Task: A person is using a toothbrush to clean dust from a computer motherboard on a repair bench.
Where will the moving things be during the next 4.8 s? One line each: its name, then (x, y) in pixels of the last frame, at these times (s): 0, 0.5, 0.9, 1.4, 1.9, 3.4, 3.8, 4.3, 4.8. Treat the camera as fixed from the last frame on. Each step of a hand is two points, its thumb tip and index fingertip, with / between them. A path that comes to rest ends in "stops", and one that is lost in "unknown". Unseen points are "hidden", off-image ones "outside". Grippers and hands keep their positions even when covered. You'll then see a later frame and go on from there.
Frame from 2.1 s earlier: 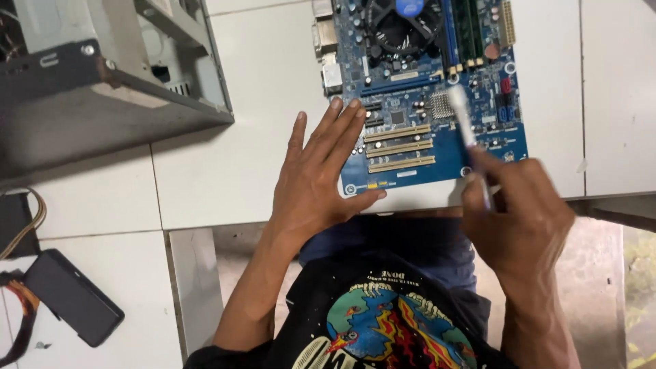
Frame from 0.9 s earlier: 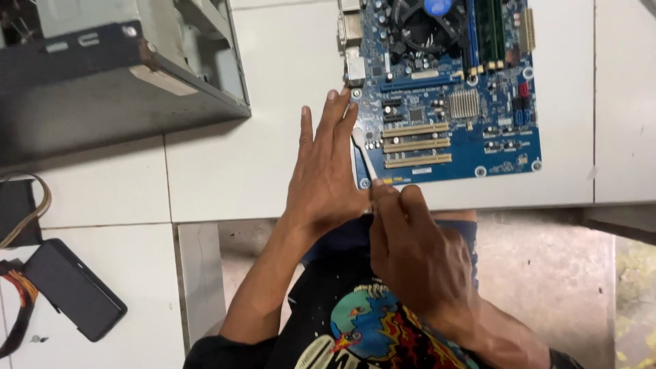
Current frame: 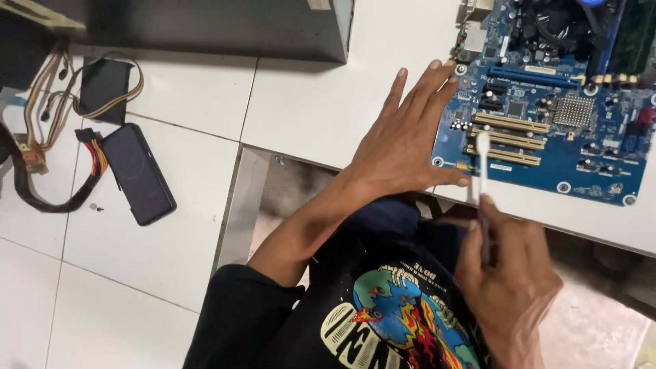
blue computer motherboard: (554, 80) (565, 74) (569, 75) (596, 68) (593, 68) (585, 63) outside outside outside
white and purple toothbrush: (484, 193) (507, 186) (500, 183) (614, 180) (578, 180) outside outside (634, 157) (587, 159)
left hand: (472, 184)/(459, 79) (477, 183)/(461, 78) (470, 180)/(460, 77) (469, 75)/(481, 0) (444, 57)/(506, 26) (478, 172)/(507, 127) (509, 140)/(521, 100) (507, 91)/(514, 38) (500, 99)/(504, 51)
right hand: (486, 215)/(494, 194) (500, 216)/(506, 196) (506, 208)/(511, 185) (603, 211)/(622, 183) (557, 206)/(590, 184) outside outside (588, 195)/(622, 163) (553, 199)/(595, 166)

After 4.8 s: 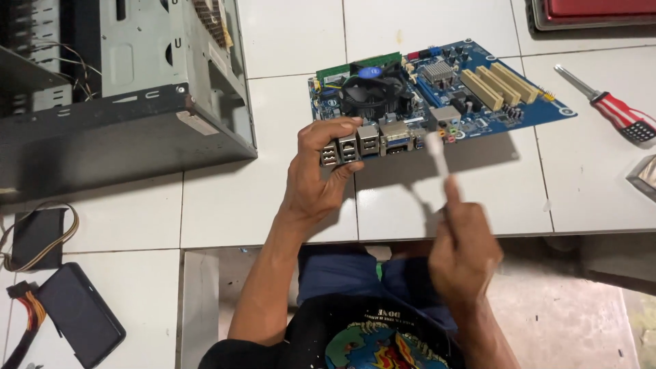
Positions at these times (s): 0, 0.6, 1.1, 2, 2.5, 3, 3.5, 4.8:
blue computer motherboard: (425, 96) (423, 97) (404, 107) (405, 110) (413, 111) (410, 111) (415, 111) (412, 117)
white and purple toothbrush: (448, 182) (460, 175) (474, 179) (437, 172) (377, 191) (427, 172) (445, 180) (452, 184)
left hand: (362, 162)/(349, 132) (358, 165)/(347, 134) (349, 182)/(342, 153) (341, 181)/(324, 136) (348, 167)/(327, 131) (347, 175)/(324, 131) stops
right hand: (444, 217)/(451, 186) (475, 204)/(468, 176) (492, 184)/(480, 176) (455, 175)/(440, 168) (416, 189)/(399, 177) (433, 187)/(424, 174) (471, 190)/(466, 174) (472, 194)/(466, 177)

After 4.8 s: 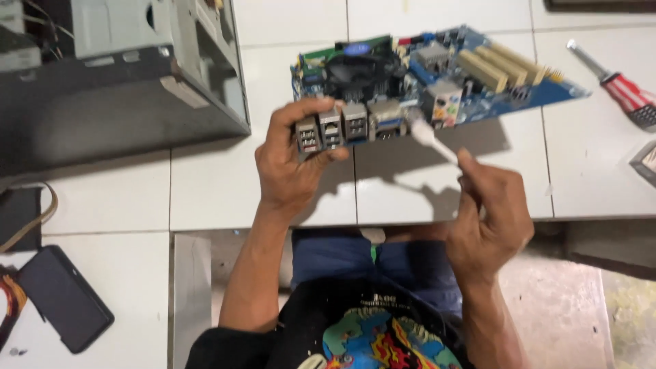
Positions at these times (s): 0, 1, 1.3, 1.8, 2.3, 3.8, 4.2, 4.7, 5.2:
blue computer motherboard: (422, 84) (398, 101) (402, 101) (400, 100) (415, 107) (418, 86) stops
white and purple toothbrush: (457, 161) (471, 188) (461, 195) (488, 193) (514, 195) (489, 85) (491, 117) (457, 167) (433, 162)
left hand: (345, 153)/(322, 103) (358, 180)/(372, 157) (365, 176)/(376, 160) (363, 175)/(375, 161) (391, 189)/(396, 175) (382, 121)/(375, 110) (384, 123)/(378, 110) (380, 137)/(375, 100) (383, 138)/(374, 102)
right hand: (477, 172)/(473, 154) (496, 208)/(486, 190) (489, 209)/(480, 193) (511, 214)/(501, 200) (489, 205)/(507, 193) (492, 92)/(493, 70) (507, 119)/(507, 93) (445, 147)/(462, 120) (432, 160)/(462, 118)

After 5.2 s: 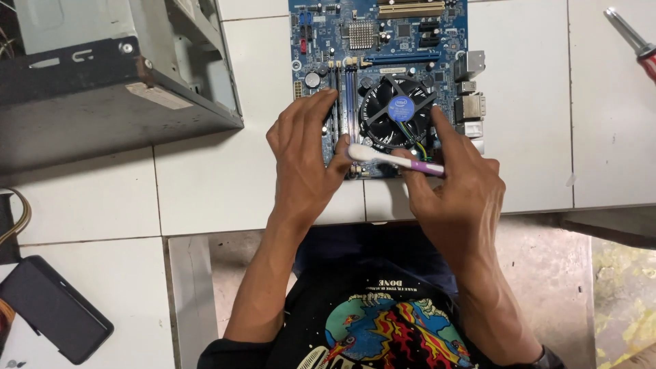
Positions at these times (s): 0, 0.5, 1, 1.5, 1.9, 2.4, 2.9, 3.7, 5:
white and purple toothbrush: (406, 163) (494, 178) (423, 172) (422, 171) (408, 163) (461, 176) (430, 169) (423, 163) (420, 157)
right hand: (405, 161)/(435, 110) (476, 141)/(481, 119) (420, 149)/(436, 113) (419, 149)/(436, 117) (412, 150)/(435, 109) (455, 154)/(460, 125) (432, 150)/(442, 112) (428, 147)/(437, 110) (426, 146)/(438, 107)

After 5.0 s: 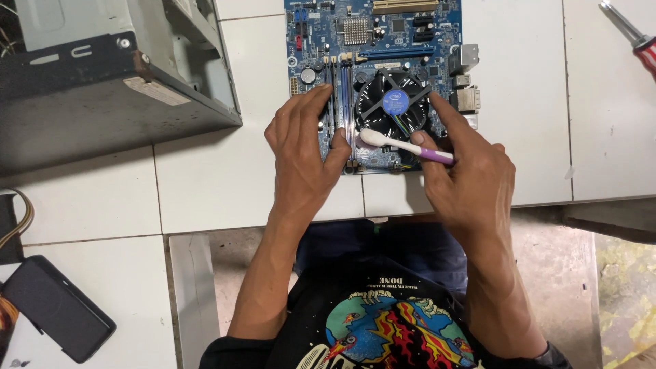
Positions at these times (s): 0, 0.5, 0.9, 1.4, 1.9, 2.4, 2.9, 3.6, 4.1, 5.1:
blue computer motherboard: (375, 69) (376, 69) (375, 69) (374, 67) (374, 70) (376, 69) (374, 70) (386, 74) (375, 69) (346, 74)
white and purple toothbrush: (414, 150) (411, 157) (438, 153) (406, 170) (421, 158) (416, 165) (494, 148) (458, 170) (510, 139) (470, 131)
left hand: (339, 135)/(330, 92) (340, 135)/(330, 92) (339, 135)/(330, 92) (339, 134)/(330, 92) (337, 135)/(329, 92) (337, 134)/(330, 92) (337, 135)/(329, 94) (395, 170)/(369, 96) (362, 169)/(318, 99) (314, 161)/(306, 136)
right hand: (419, 138)/(432, 99) (415, 148)/(429, 113) (424, 139)/(434, 111) (413, 162)/(411, 123) (416, 144)/(429, 107) (415, 151)/(425, 124) (474, 140)/(487, 128) (472, 198)/(469, 169) (479, 172)/(509, 138) outside/(520, 21)

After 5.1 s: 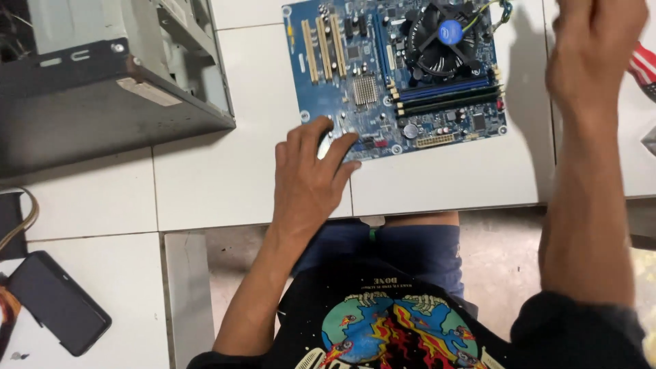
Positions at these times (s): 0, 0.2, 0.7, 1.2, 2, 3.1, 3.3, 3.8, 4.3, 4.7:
white and purple toothbrush: (511, 130) (503, 128) (463, 198) (460, 192) (395, 180) (396, 144) (383, 141) (378, 144) (409, 135) (382, 158)
left hand: (357, 157)/(351, 133) (365, 164)/(359, 142) (361, 168)/(358, 152) (358, 170)/(355, 155) (358, 169)/(342, 117) (360, 169)/(316, 114) stops
right hand: outside/(565, 27) (508, 157)/(517, 122) (477, 217)/(473, 185) (463, 221)/(458, 191) (407, 209)/(399, 178) (420, 160)/(393, 140) (418, 149)/(388, 134) (416, 153)/(386, 133) (436, 150)/(411, 137) (422, 169)/(392, 148)

